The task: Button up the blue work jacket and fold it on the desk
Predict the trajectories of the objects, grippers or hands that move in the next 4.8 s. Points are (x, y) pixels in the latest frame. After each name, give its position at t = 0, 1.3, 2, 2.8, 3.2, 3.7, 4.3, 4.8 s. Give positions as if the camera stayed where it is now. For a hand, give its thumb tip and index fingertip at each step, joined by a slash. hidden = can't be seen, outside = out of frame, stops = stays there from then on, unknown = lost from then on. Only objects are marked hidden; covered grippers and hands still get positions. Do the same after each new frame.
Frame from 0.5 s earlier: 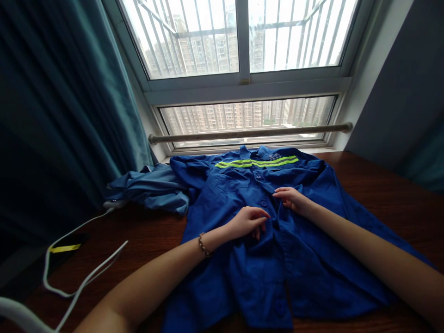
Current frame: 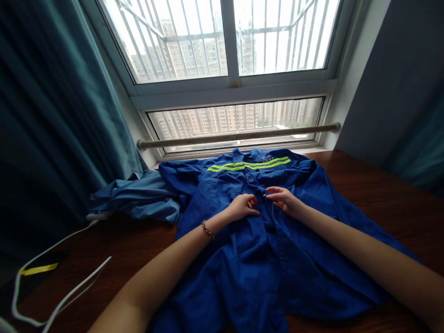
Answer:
blue work jacket with reflective stripes: (267, 225) (265, 227) (265, 227) (264, 227) (264, 227) (258, 224) (258, 218) (260, 215)
left hand: (260, 215)/(258, 207) (260, 207)/(255, 203) (258, 209)/(258, 204) (253, 203)/(253, 205) (251, 206)/(250, 209) (244, 201)/(247, 201) (242, 193)/(242, 191) (258, 229)/(256, 224)
right hand: (268, 197)/(267, 190) (262, 201)/(262, 199) (257, 208)/(258, 206) (258, 207)/(259, 203) (259, 210)/(259, 209) (263, 231)/(266, 229) (259, 232)/(261, 228) (265, 209)/(270, 209)

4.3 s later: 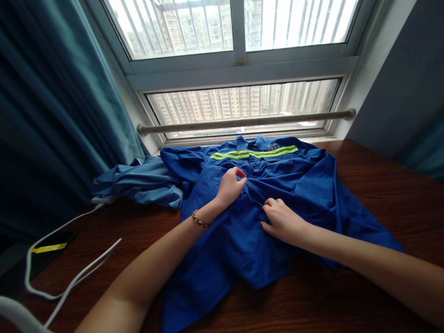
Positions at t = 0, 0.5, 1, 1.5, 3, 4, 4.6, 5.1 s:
blue work jacket with reflective stripes: (262, 207) (265, 204) (264, 198) (262, 200) (262, 202) (261, 203) (261, 203) (259, 196)
left hand: (246, 181)/(246, 179) (263, 218)/(260, 213) (260, 191)/(255, 189) (264, 200)/(257, 198) (261, 202)/(257, 199) (260, 205)/(257, 206) (261, 208)/(262, 208) (248, 194)/(249, 192)
right hand: (263, 221)/(265, 217) (270, 199)/(275, 198) (271, 188)/(271, 187) (267, 194)/(268, 194) (262, 202)/(262, 197) (263, 198)/(263, 195) (267, 197)/(269, 189) (261, 208)/(258, 200)

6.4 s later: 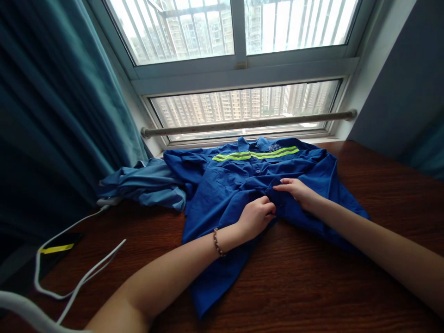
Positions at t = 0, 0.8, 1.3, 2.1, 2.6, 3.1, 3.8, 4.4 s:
left hand: (274, 216)/(275, 215) (272, 201)/(266, 199) (270, 202)/(265, 197) (270, 207)/(266, 203) (268, 201)/(268, 199) (264, 199)/(266, 200) (269, 207)/(267, 204) (280, 261)/(268, 254)
right hand: (273, 189)/(277, 187) (270, 190)/(273, 195) (273, 187)/(273, 195) (269, 198)/(270, 201) (268, 193)/(271, 197) (268, 193)/(271, 195) (267, 196)/(271, 200) (319, 212)/(316, 202)

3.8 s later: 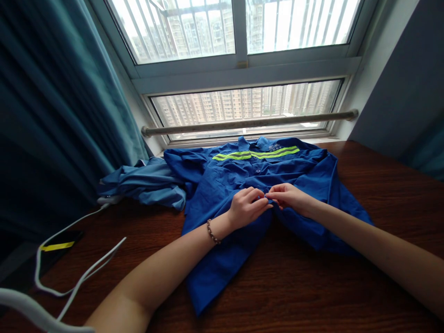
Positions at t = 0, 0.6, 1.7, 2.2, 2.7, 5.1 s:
blue work jacket with reflective stripes: (262, 194) (258, 193) (270, 234) (273, 239) (277, 245) (283, 216)
left hand: (269, 206)/(266, 203) (279, 261)/(267, 254) outside/(138, 317) unknown
right hand: (266, 196)/(270, 200) (318, 212)/(316, 202) unknown

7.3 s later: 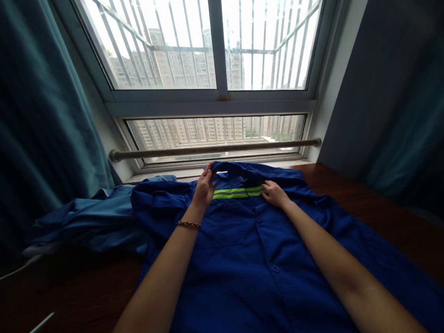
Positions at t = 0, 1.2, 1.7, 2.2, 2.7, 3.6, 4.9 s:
left hand: (211, 171)/(211, 163) (217, 193)/(218, 187) (214, 195)/(211, 187) (214, 195)/(214, 189) (236, 207)/(236, 197) (159, 208)/(155, 209) (255, 220)/(263, 217)
right hand: (263, 192)/(261, 187) (317, 178)/(310, 177) (308, 190)/(312, 190) (317, 181)/(318, 180) (281, 189)/(295, 183) (286, 188)/(290, 187) (287, 180)/(286, 180)

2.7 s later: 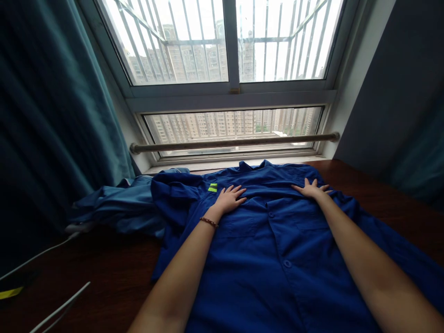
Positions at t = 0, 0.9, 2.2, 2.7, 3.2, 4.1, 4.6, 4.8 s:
left hand: (246, 200)/(246, 190) (174, 197)/(171, 198) (265, 213)/(273, 211) (252, 177)/(257, 171) (199, 194)/(201, 190) (206, 181)/(204, 180) (210, 186)/(211, 184) (209, 183)/(208, 182)
right hand: (293, 184)/(308, 179) (298, 183)/(302, 183) (299, 175)/(299, 175) (261, 190)/(261, 193) (287, 173)/(277, 169) (318, 165)/(323, 155) (319, 186)/(320, 182) (317, 178)/(316, 174)

